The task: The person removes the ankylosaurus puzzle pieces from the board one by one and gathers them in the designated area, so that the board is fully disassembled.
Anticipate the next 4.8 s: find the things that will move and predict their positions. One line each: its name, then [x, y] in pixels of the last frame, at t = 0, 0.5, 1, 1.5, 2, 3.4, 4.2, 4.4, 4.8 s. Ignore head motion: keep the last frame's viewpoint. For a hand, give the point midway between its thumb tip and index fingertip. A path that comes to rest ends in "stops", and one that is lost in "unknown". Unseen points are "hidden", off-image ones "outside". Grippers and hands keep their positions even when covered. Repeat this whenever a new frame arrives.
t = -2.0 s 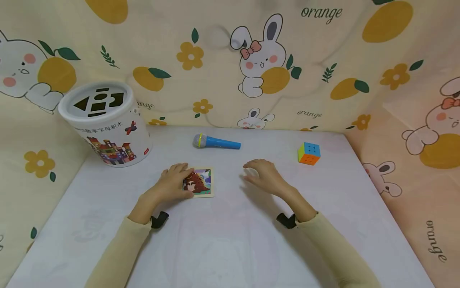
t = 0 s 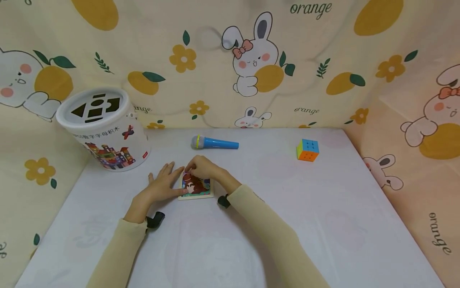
purple and red corner puzzle piece: [187, 176] [187, 176] [187, 175] [188, 170] [220, 171] [224, 173] stops
right hand: [192, 171] [193, 171] [192, 172] [194, 165] [225, 166] [225, 167] [196, 173] stops

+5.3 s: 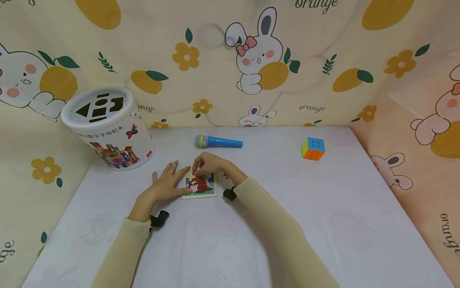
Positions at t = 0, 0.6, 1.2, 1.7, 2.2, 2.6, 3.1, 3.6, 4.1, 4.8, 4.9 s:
pink and purple edge puzzle piece: [200, 174] [198, 171] [199, 171] [213, 162] [243, 170] [245, 172] stops
right hand: [201, 174] [200, 174] [201, 171] [215, 157] [244, 165] [247, 168] [247, 169] [240, 165] [213, 171] stops

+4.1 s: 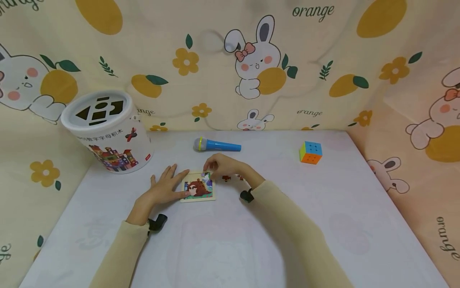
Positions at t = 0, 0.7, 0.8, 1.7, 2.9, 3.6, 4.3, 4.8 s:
white and green corner puzzle piece: [207, 176] [207, 176] [207, 176] [215, 172] [258, 177] stops
right hand: [212, 174] [211, 176] [211, 177] [219, 170] [264, 173] [263, 174] [263, 172] [229, 168]

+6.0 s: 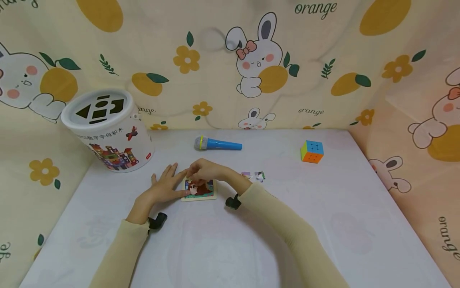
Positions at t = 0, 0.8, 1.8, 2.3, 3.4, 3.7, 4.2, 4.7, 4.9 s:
blue and brown dinosaur-face puzzle piece: [190, 185] [191, 183] [222, 182] [227, 188] [228, 189] stops
right hand: [194, 178] [196, 183] [227, 180] [232, 185] [233, 187] [234, 187] [228, 179] [205, 179] [202, 181]

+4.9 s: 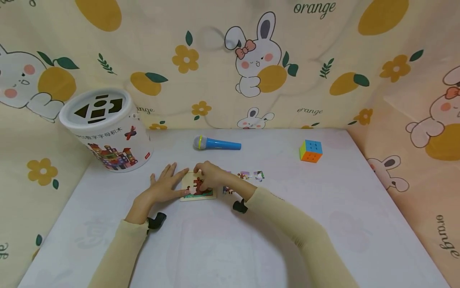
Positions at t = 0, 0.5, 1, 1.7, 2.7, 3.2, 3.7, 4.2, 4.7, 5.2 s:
reddish-brown cross-shaped puzzle piece: [198, 184] [198, 184] [199, 183] [199, 183] [238, 184] [246, 189] stops
right hand: [201, 181] [202, 185] [203, 182] [203, 176] [240, 179] [247, 183] [249, 187] [247, 187] [246, 189] [220, 181]

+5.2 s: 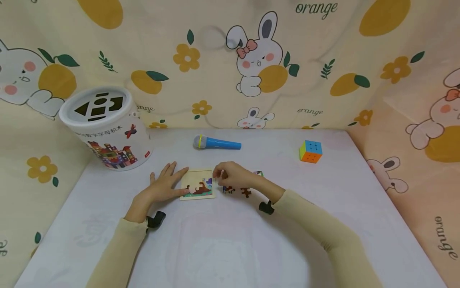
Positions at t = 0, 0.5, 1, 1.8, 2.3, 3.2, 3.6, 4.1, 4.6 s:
purple and blue edge puzzle piece: [208, 183] [208, 183] [208, 183] [208, 181] [212, 177] [261, 185] [263, 188] stops
right hand: [220, 181] [209, 185] [207, 185] [211, 181] [218, 176] [266, 182] [268, 186] stops

